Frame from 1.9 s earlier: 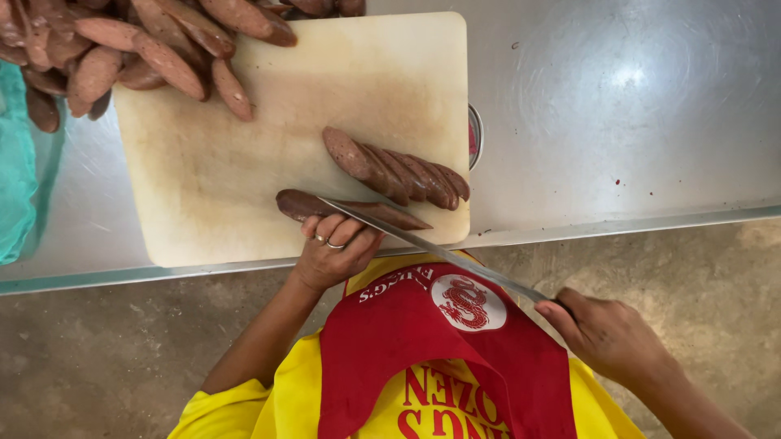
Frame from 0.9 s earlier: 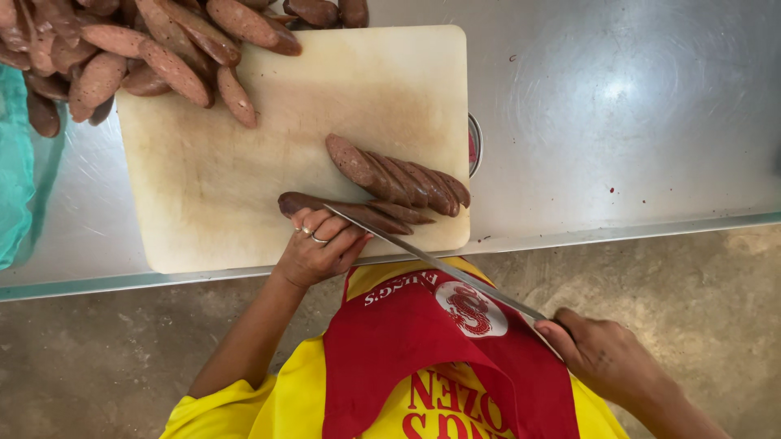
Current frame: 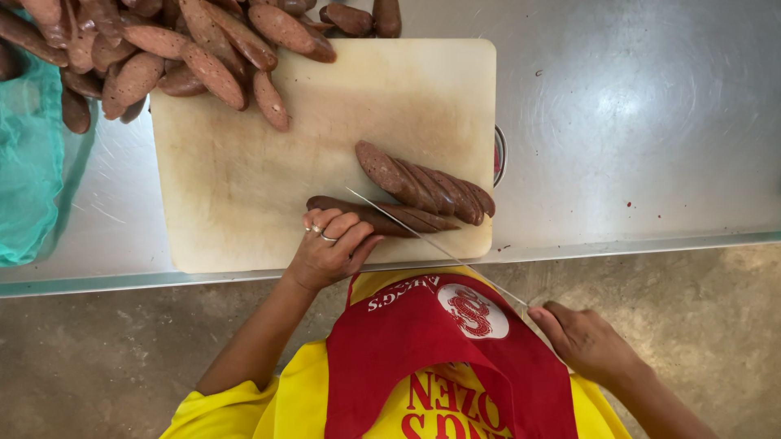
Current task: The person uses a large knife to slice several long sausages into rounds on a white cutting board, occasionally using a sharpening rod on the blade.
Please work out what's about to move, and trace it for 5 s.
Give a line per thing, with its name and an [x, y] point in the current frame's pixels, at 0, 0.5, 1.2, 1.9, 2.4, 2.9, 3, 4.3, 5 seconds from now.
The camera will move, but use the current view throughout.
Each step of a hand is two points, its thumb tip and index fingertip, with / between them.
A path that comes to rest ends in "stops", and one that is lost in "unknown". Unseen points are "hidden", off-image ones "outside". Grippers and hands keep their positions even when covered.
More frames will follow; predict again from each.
large knife: [461, 263] [375, 220] [450, 275] [353, 204] [446, 265] [391, 235] [370, 222] [307, 192] [555, 269]
brown sausage: [381, 217] [389, 214] [384, 211] [392, 206] [389, 204] [389, 205] [388, 204] [371, 204] [378, 234]
diagonally sliced brown sausage: [426, 187] [426, 187] [426, 187] [426, 187] [426, 187] [426, 187] [426, 187] [426, 187] [447, 233]
left hand: [377, 238]/[368, 233] [383, 238]/[378, 232] [362, 229]/[356, 220] [369, 224]/[366, 218] [360, 226]/[353, 213] [358, 226]/[356, 214] [358, 226]/[356, 215] [340, 225]/[338, 216] [365, 233]/[337, 222]
right hand: [535, 311]/[543, 324] [442, 260]/[454, 272] [527, 321]/[545, 344] [428, 249]/[450, 264] [525, 313]/[534, 324] [461, 279]/[478, 290] [443, 268]/[459, 276] [377, 237]/[405, 254] [592, 289]/[601, 337]

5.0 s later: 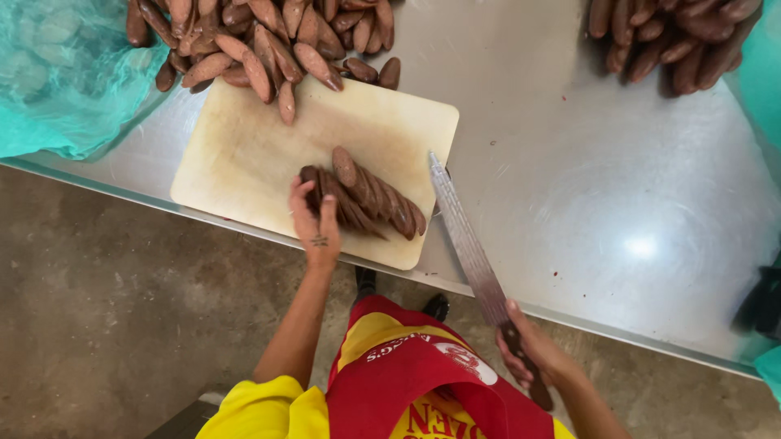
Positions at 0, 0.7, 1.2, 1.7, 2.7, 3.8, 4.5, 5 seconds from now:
large knife: [484, 280] [349, 108] [474, 149] [586, 195] [761, 385] [432, 255] [668, 210] [610, 225]
black-handled sharpening rod: [771, 299] [771, 299] [771, 299] [771, 299] [708, 270] [496, 285] [491, 253] [504, 243]
brown sausage: [339, 204] [261, 14] hidden hidden hidden hidden hidden hidden
diagonally sliced brown sausage: [379, 195] [279, 5] hidden hidden hidden hidden hidden hidden
left hand: [328, 198]/[310, 183] [321, 47]/[240, 5] outside outside [628, 294]/[628, 293] [442, 345]/[434, 338] [466, 308]/[449, 307] [468, 284]/[452, 276]
right hand: [513, 305]/[516, 357] [378, 125]/[394, 190] [489, 187]/[482, 220] [560, 275]/[528, 282] outside/[682, 432] [494, 319]/[509, 316] [643, 272]/[611, 295] [613, 287]/[591, 308]

